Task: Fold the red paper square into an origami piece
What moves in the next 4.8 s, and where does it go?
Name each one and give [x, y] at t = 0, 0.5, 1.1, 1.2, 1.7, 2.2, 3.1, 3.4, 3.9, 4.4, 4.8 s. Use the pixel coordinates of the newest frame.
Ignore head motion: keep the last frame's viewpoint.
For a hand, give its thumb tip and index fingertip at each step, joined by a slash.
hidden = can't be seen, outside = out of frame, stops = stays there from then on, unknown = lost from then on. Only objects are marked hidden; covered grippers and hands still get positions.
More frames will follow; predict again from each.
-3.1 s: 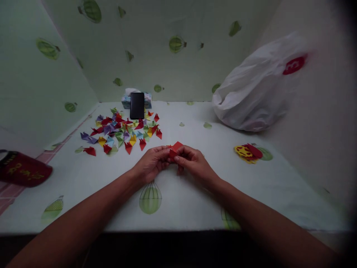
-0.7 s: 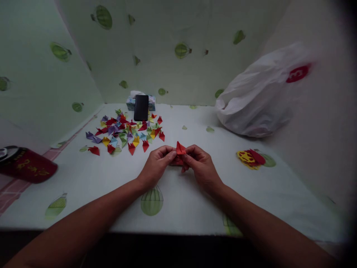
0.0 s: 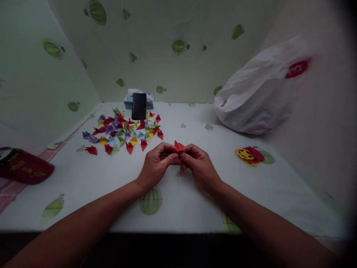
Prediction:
left hand: [178, 154]/[176, 152] [179, 155]/[175, 152] [178, 153]/[174, 151] [178, 153]/[172, 150] [179, 151]/[177, 154] [182, 154]/[179, 162] [182, 156]/[178, 162] [178, 153]/[175, 162] [178, 152]/[176, 161] [175, 149]/[173, 158] [175, 150]/[173, 158]
right hand: [179, 153]/[181, 155] [178, 154]/[182, 154] [180, 156]/[181, 155] [182, 152]/[183, 151] [177, 156]/[182, 161] [178, 154]/[182, 159] [181, 150]/[185, 158] [184, 147]/[187, 156] [179, 150]/[184, 161] [178, 150]/[181, 158] [176, 153]/[180, 161]

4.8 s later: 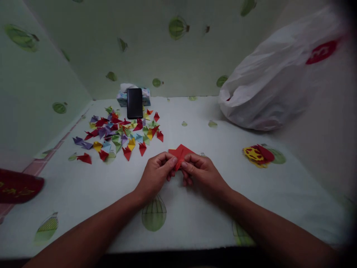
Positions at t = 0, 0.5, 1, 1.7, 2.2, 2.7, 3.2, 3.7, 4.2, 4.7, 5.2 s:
left hand: [178, 157]/[176, 165] [177, 156]/[175, 164] [178, 157]/[175, 165] [187, 167]/[182, 173] [184, 163]/[179, 170] [175, 153]/[167, 162] [178, 155]/[181, 151] [174, 152]/[182, 158] [178, 158]/[172, 164] [180, 159]/[182, 158] [180, 160]/[177, 164]

